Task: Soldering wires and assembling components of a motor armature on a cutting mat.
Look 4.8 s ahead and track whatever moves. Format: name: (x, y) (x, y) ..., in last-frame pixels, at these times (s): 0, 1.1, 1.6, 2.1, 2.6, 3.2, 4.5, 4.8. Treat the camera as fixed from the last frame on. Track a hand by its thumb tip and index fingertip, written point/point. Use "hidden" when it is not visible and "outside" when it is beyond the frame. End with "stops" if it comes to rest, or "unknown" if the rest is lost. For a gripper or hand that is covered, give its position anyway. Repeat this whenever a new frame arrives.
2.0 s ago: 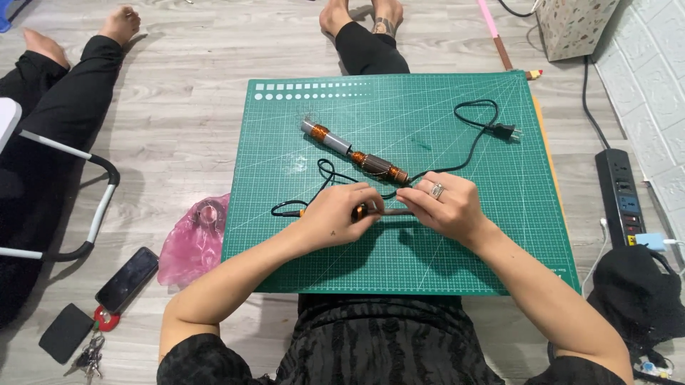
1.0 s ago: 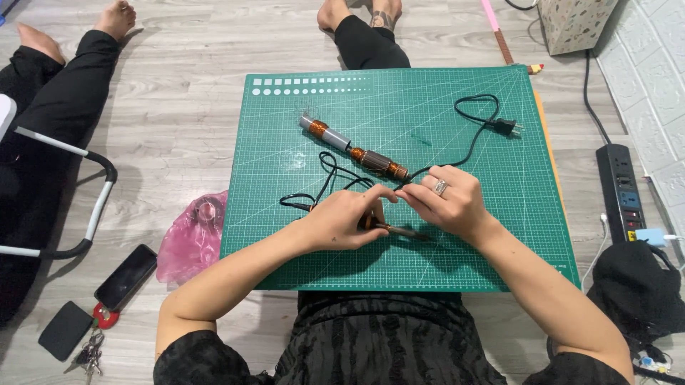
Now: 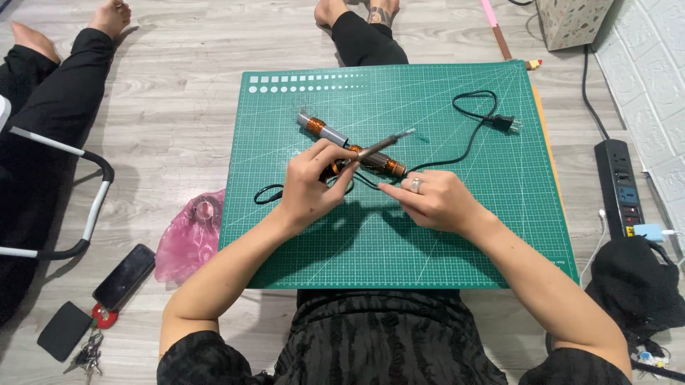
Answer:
soldering iron with black cord: (338, 166) (352, 192) (336, 162) (369, 228) (368, 221) (359, 216) (356, 202) (347, 178)
left hand: (355, 161)/(358, 156) (364, 194)/(364, 192) (347, 157)/(352, 157) (387, 239)/(390, 233) (382, 230)/(388, 216) (372, 225)/(372, 221) (367, 208)/(366, 202) (361, 180)/(361, 178)
right hand: (397, 188)/(384, 185) (401, 175)/(414, 175) (395, 188)/(391, 191) (395, 190)/(401, 188) (392, 197)/(410, 193) (399, 190)/(413, 190) (429, 150)/(444, 161) (444, 140)/(446, 133)

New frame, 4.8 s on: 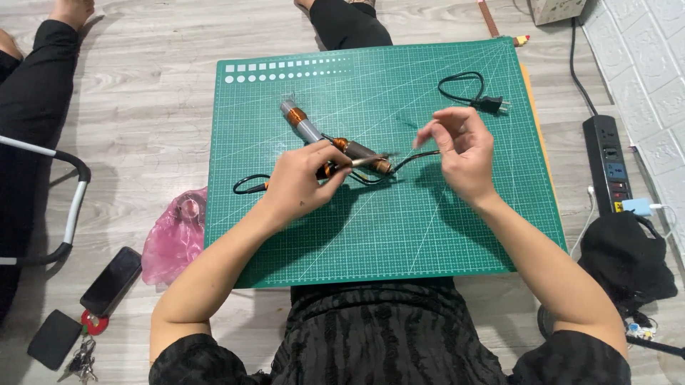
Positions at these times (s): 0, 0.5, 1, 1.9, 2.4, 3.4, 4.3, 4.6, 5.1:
soldering iron with black cord: (331, 168) (310, 148) (326, 157) (332, 164) (340, 165) (350, 198) (351, 207) (348, 201) (322, 156)
left hand: (346, 169)/(346, 167) (326, 139)/(328, 137) (343, 153)/(350, 153) (347, 158)/(358, 157) (353, 160)/(362, 159) (365, 205)/(367, 192) (365, 216)/(370, 197) (361, 206)/(368, 194) (342, 151)/(347, 146)
right hand: (431, 124)/(433, 116) (394, 175)/(392, 169) (380, 189)/(375, 169) (375, 193)/(369, 178) (393, 172)/(374, 171) (381, 182)/(386, 183) (388, 172)/(392, 173) (386, 179)/(393, 181) (390, 179)/(374, 179)

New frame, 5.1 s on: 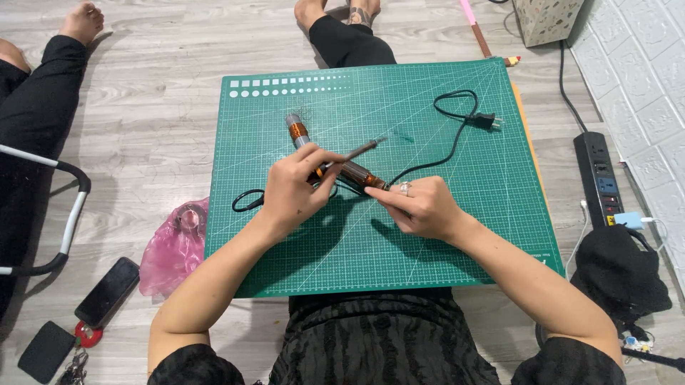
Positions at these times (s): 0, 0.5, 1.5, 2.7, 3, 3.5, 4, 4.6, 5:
soldering iron with black cord: (320, 171) (345, 227) (334, 185) (347, 218) (323, 178) (342, 219) (340, 199) (342, 213) (342, 217)
left hand: (338, 166)/(343, 161) (367, 241)/(368, 242) (345, 188)/(347, 185) (366, 228)/(369, 214) (341, 178)/(343, 172) (362, 230)/(359, 227) (355, 204)/(353, 203) (366, 224)/(367, 225) (362, 228)/(366, 214)
right hand: (384, 192)/(369, 193) (383, 185)/(380, 185) (404, 165)/(409, 163) (397, 176)/(393, 172) (398, 182)/(394, 180) (392, 178)/(382, 174) (391, 184)/(395, 186) (382, 188)/(378, 195) (380, 194)/(393, 196)

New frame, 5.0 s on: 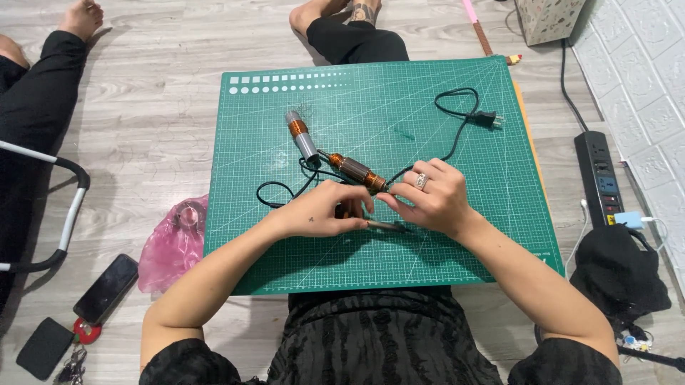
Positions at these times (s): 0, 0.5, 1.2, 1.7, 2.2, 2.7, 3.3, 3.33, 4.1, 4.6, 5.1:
soldering iron with black cord: (345, 214) (323, 173) (346, 218) (330, 181) (321, 178) (329, 187) (344, 214) (342, 211) (328, 195) (346, 219) (341, 207)
left hand: (364, 225)/(368, 212) (346, 168)/(348, 164) (365, 225)/(368, 220) (349, 181)/(350, 178) (333, 176)/(334, 171) (355, 188)/(358, 183) (363, 221)/(363, 215) (361, 215)/(361, 210) (355, 199)/(357, 196) (361, 230)/(372, 191) (356, 213)/(356, 209)
right hand: (383, 192)/(397, 194) (383, 191)/(381, 195) (387, 183)/(383, 181) (392, 187)/(388, 187) (394, 186)/(383, 187) (391, 192)/(376, 190) (392, 185)/(398, 184) (394, 183)/(400, 183) (397, 184)/(377, 172) (385, 186)/(397, 190) (388, 183)/(402, 186)

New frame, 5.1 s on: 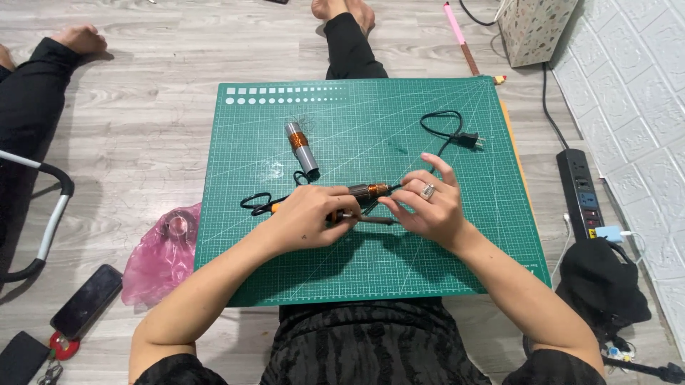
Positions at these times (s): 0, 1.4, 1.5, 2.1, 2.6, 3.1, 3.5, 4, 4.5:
soldering iron with black cord: (336, 216) (342, 221) (338, 213) (319, 190) (347, 241) (323, 193) (321, 193) (343, 230) (315, 180)
left hand: (351, 222)/(351, 218) (356, 225)/(355, 222) (352, 214)/(353, 213) (345, 187)/(345, 185) (362, 251)/(366, 215) (339, 190)/(342, 185) (346, 188)/(350, 185) (357, 241)/(367, 211) (331, 178)/(336, 171)
right hand: (383, 193)/(395, 196) (396, 193)/(386, 184) (399, 195)/(389, 187) (388, 201)/(358, 202) (384, 194)/(373, 181) (396, 189)/(396, 191) (388, 197)/(374, 199) (383, 196)/(394, 198) (378, 202)/(376, 203)

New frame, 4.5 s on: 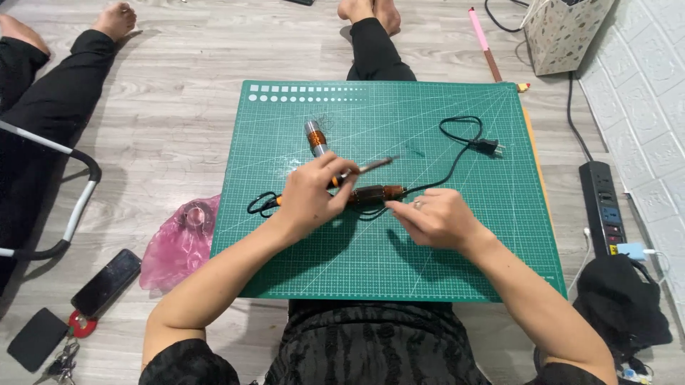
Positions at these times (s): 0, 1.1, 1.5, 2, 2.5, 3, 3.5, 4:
soldering iron with black cord: (336, 180) (365, 232) (345, 194) (367, 230) (359, 217) (343, 187) (356, 216) (363, 225)
left hand: (352, 179)/(357, 173) (381, 242)/(385, 229) (361, 193)/(360, 188) (388, 242)/(387, 238) (374, 224)/(371, 218) (358, 185)/(359, 182) (379, 219)/(382, 218) (378, 232)/(389, 200)
right hand: (397, 205)/(396, 207) (398, 205)/(403, 203) (408, 198)/(415, 200) (405, 195)/(396, 188) (401, 203)/(409, 204) (405, 193)/(400, 193) (396, 207)/(394, 201) (401, 203)/(409, 205)

